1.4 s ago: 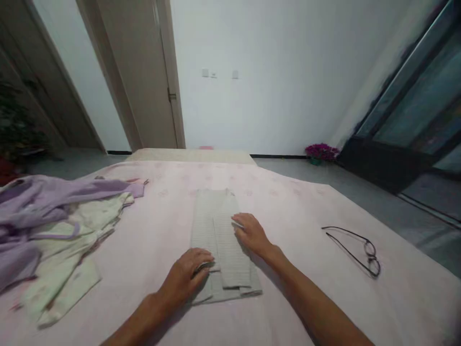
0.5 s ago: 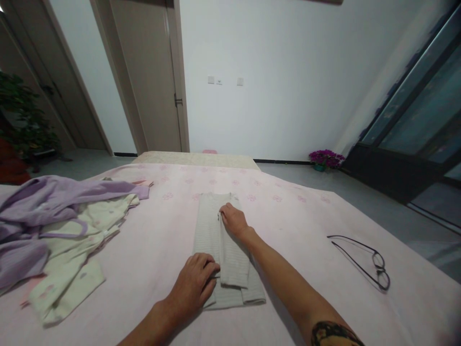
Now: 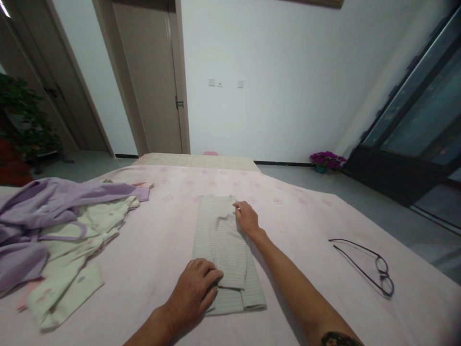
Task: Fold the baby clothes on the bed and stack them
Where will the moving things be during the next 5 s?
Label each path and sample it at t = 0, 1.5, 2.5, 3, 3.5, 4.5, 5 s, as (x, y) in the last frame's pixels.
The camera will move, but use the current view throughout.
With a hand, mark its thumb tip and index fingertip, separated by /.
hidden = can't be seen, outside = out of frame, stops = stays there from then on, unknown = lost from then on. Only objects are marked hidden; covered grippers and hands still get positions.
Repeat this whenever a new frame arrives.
pale grey-green ribbed baby shirt: (224, 248) (224, 247) (221, 248) (220, 248) (219, 251) (215, 248) (215, 248)
left hand: (213, 288)/(223, 278) (213, 284)/(221, 280) (199, 270)/(206, 265) (196, 262)/(194, 241) unknown
right hand: (238, 210)/(234, 206) (229, 204)/(227, 204) (236, 235)/(241, 221) (241, 242)/(244, 227) (240, 262)/(241, 238) (234, 203)/(235, 198) (237, 201)/(234, 198)

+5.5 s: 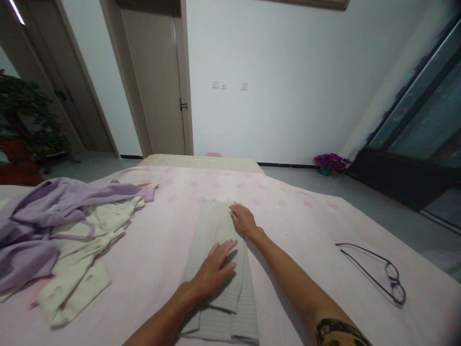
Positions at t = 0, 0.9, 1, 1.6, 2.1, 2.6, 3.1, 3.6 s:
pale grey-green ribbed baby shirt: (220, 256) (218, 261) (217, 263) (216, 264) (216, 264) (221, 270) (217, 247) (218, 249)
left hand: (232, 263)/(236, 243) (197, 265)/(206, 259) (188, 263)/(198, 257) (181, 277)/(191, 269) (186, 276)/(196, 269) (191, 290)/(190, 297) (195, 249)/(190, 254) (179, 268)/(196, 251)
right hand: (233, 214)/(229, 209) (222, 245)/(222, 230) (226, 248)/(225, 233) (246, 283)/(235, 277) (243, 286)/(232, 273) (252, 288)/(245, 283) (245, 239)/(242, 238) (255, 250)/(245, 234)

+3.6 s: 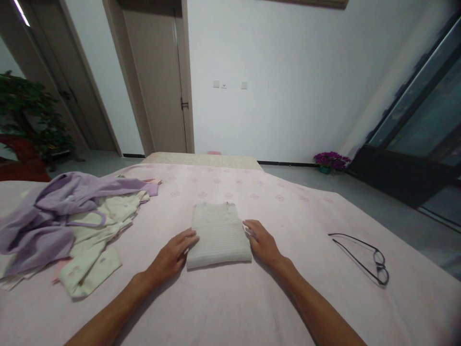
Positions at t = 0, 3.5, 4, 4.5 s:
right hand: (252, 237)/(243, 223) (238, 210)/(235, 206) stops

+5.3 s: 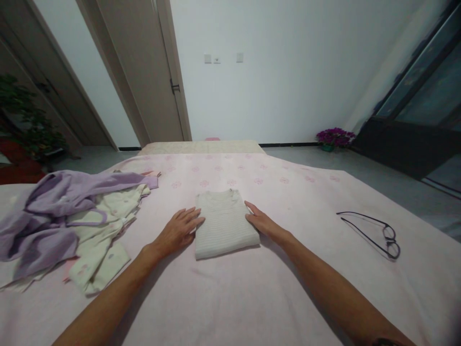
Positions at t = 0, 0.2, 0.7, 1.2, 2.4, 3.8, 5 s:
pale grey-green ribbed baby shirt: (224, 223) (225, 223) (224, 224) (225, 224) (220, 208) (225, 212) (225, 214)
left hand: (189, 232)/(204, 221) (195, 228)/(207, 219) (197, 236)/(205, 220) (198, 232)/(210, 222) (196, 209)/(192, 199) (201, 220)/(205, 215) (207, 231)/(216, 227)
right hand: (246, 216)/(245, 203) (250, 218)/(244, 205) (244, 221)/(237, 209) (246, 225)/(238, 215) (247, 201)/(246, 192) (251, 212)/(246, 206) (230, 232)/(221, 218)

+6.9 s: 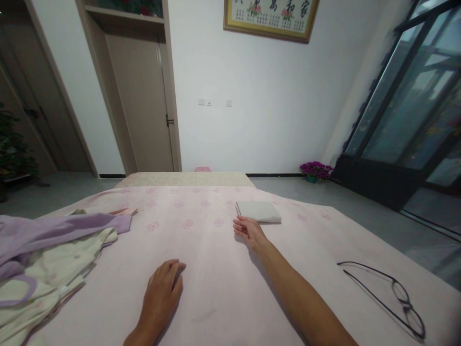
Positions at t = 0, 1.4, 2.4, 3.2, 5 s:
lilac long-sleeved baby shirt: (29, 237) (29, 237) outside (134, 298) (135, 311)
left hand: (178, 276)/(184, 269) (149, 278)/(157, 261) (72, 270)/(76, 279) (151, 314)/(162, 300) unknown
right hand: (241, 219)/(239, 216) (221, 276)/(224, 257) (224, 276)/(224, 259) (229, 271)/(225, 261) (203, 269)/(189, 259)

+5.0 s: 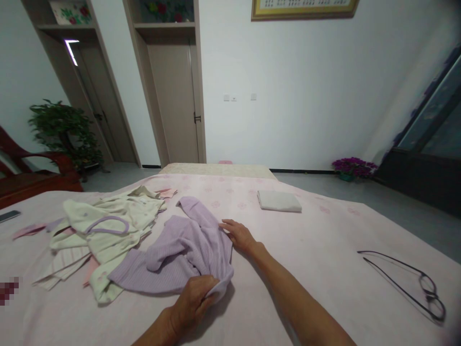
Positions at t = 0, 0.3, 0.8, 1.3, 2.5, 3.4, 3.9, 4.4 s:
lilac long-sleeved baby shirt: (184, 254) (186, 255) (222, 219) (234, 244) (230, 267) (228, 259) (224, 255) (226, 261)
right hand: (230, 235)/(219, 226) (226, 225)/(220, 223) (278, 180)/(278, 181) (293, 161)/(293, 164) (300, 240)/(303, 243) (259, 208)/(254, 205) (249, 204)/(249, 205) (234, 217)/(237, 208)

